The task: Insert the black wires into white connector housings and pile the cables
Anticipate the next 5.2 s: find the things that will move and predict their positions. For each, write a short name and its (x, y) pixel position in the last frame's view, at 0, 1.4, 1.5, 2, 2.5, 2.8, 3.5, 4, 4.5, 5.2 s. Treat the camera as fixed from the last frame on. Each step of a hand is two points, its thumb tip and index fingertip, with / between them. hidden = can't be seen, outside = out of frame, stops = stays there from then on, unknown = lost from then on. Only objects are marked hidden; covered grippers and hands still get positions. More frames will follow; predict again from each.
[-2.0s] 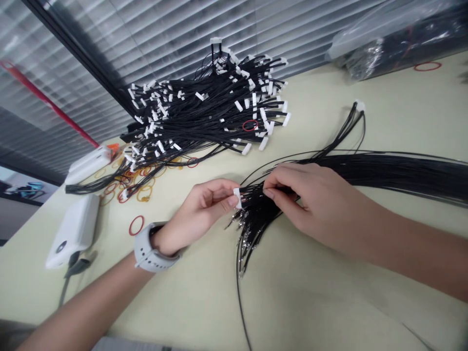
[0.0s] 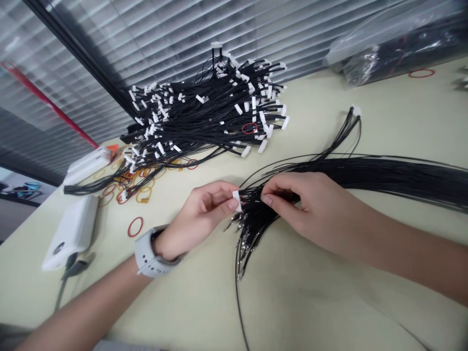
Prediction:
white connector housing with black wires: (237, 201) (242, 207) (243, 207) (243, 207) (247, 212) (245, 207) (246, 210) (247, 209) (247, 208) (243, 204)
black wire with metal terminal: (263, 196) (258, 208) (258, 208) (259, 208) (257, 214) (254, 208) (255, 202) (261, 203) (261, 197) (257, 199)
left hand: (243, 202)/(245, 196) (249, 207)/(251, 201) (249, 207)/(251, 201) (248, 207)/(250, 200) (253, 215)/(256, 213) (252, 210)/(255, 207) (257, 211)/(256, 211) (254, 210)/(255, 203) (256, 211)/(256, 203) (251, 205)/(252, 200)
right hand: (270, 196)/(268, 207) (258, 207)/(261, 206) (257, 208)/(262, 205) (261, 210)/(266, 208) (265, 209)/(260, 219) (261, 205)/(252, 210) (265, 202)/(250, 207) (270, 204)/(253, 192) (272, 199)/(264, 189) (270, 199)/(266, 202)

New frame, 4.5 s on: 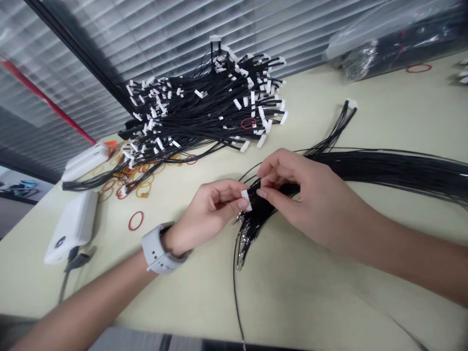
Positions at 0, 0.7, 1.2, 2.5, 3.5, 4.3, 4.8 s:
black wire with metal terminal: (260, 189) (256, 190) (259, 195) (260, 199) (263, 198) (258, 201) (255, 195)
right hand: (270, 190)/(263, 181) (268, 191)/(264, 193) (269, 196)/(254, 178) (266, 199)/(261, 182) (271, 198)/(260, 182) (267, 200)/(259, 191) (263, 196)/(258, 188)

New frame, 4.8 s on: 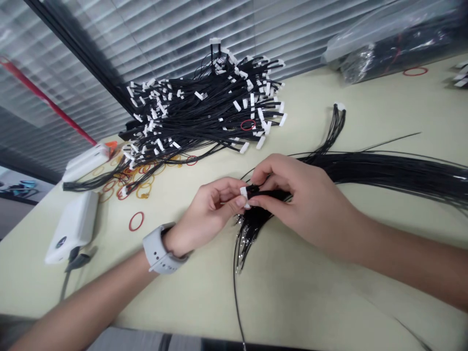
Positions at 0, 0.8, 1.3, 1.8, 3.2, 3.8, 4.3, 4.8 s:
white connector housing with black wires: (245, 198) (231, 188) (232, 190) (234, 192) (236, 195) stops
black wire with metal terminal: hidden (261, 205) (256, 197) (258, 192) (262, 189) (261, 192) (262, 194) (260, 188)
left hand: (253, 198)/(254, 194) (238, 189)/(237, 184) (240, 189)/(239, 186) (239, 191)/(239, 186) (243, 195)/(246, 190) (244, 198)/(247, 191) stops
right hand: (261, 197)/(256, 189) (275, 200)/(268, 211) (262, 196)/(257, 204) (268, 192)/(267, 201) (268, 190)/(270, 201) (268, 194)/(273, 205) (269, 197)/(272, 208) (266, 189)/(268, 199)

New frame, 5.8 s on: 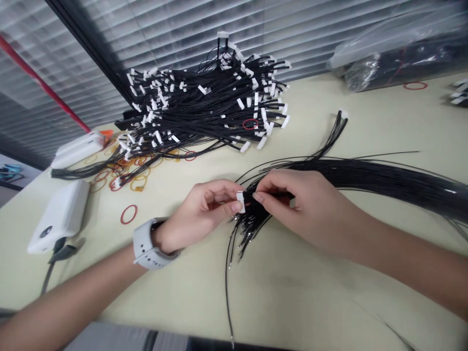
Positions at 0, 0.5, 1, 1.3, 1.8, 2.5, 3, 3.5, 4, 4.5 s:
white connector housing with black wires: (241, 202) (239, 197) (233, 188) (233, 188) (235, 192) (237, 194) (239, 199) stops
black wire with metal terminal: hidden hidden (262, 220) (260, 207) (259, 195) (259, 201) (254, 199) stops
left hand: (246, 205)/(249, 198) (247, 198)/(249, 192) (240, 189)/(239, 182) (239, 190)/(240, 184) (242, 192)/(243, 186) (244, 196)/(246, 189) (243, 200)/(247, 193) stops
right hand: (263, 194)/(264, 205) (264, 186)/(260, 195) (276, 216)/(272, 225) (274, 204)/(266, 212) (267, 194)/(268, 205) (269, 200)/(267, 210) (261, 198)/(262, 207) (260, 203)/(261, 212) (258, 198)/(260, 208) (259, 200)/(262, 212)

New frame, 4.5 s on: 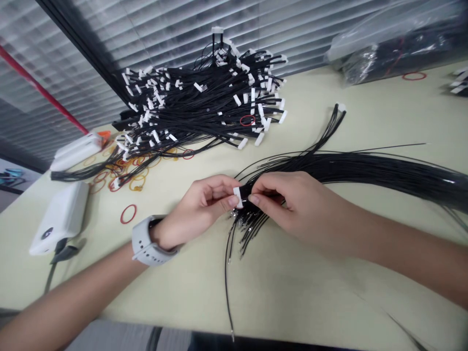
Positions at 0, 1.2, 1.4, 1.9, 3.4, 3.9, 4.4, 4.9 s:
white connector housing with black wires: (238, 197) (234, 191) (230, 187) (231, 191) (228, 186) (223, 181) stops
black wire with metal terminal: hidden hidden hidden hidden (254, 198) (258, 178) (255, 182) (259, 182)
left hand: (243, 198)/(246, 191) (242, 191)/(243, 186) (236, 187)/(243, 170) (227, 194)/(238, 183) (237, 188)/(237, 187) (234, 185)/(235, 189) (232, 183)/(234, 186) (232, 185)/(235, 185)
right hand: (256, 196)/(260, 208) (249, 193)/(263, 191) (252, 194)/(251, 170) (237, 279)/(237, 241) (259, 199)/(262, 203) (262, 177)/(261, 190) (260, 180)/(260, 189) (264, 181)/(271, 191)

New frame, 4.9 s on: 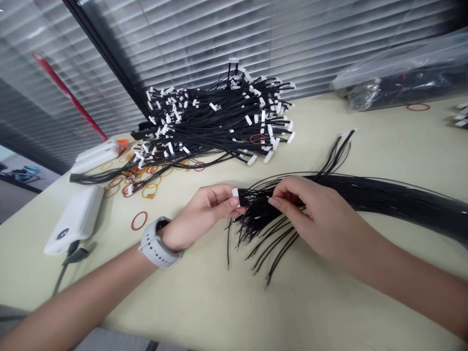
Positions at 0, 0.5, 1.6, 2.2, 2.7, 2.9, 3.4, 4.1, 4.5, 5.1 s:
black wire with metal terminal: (270, 199) (267, 202) (259, 202) (257, 198) (258, 197) (257, 199) (255, 197) (257, 203) stops
left hand: (244, 200)/(247, 200) (242, 199)/(247, 193) (254, 205)/(258, 209) (254, 200)/(256, 208) (253, 200)/(258, 209) (253, 199)/(257, 213) (252, 197)/(255, 209) (255, 205)/(260, 219) (253, 201)/(255, 213) (254, 202)/(257, 210)
right hand: (275, 198)/(281, 209) (273, 200)/(275, 209) (263, 206)/(266, 213) (261, 202)/(264, 211) (262, 200)/(268, 210) (262, 203)/(268, 212) (263, 202)/(263, 209) (265, 203)/(255, 209) (261, 213)/(262, 206) (259, 205)/(257, 214)

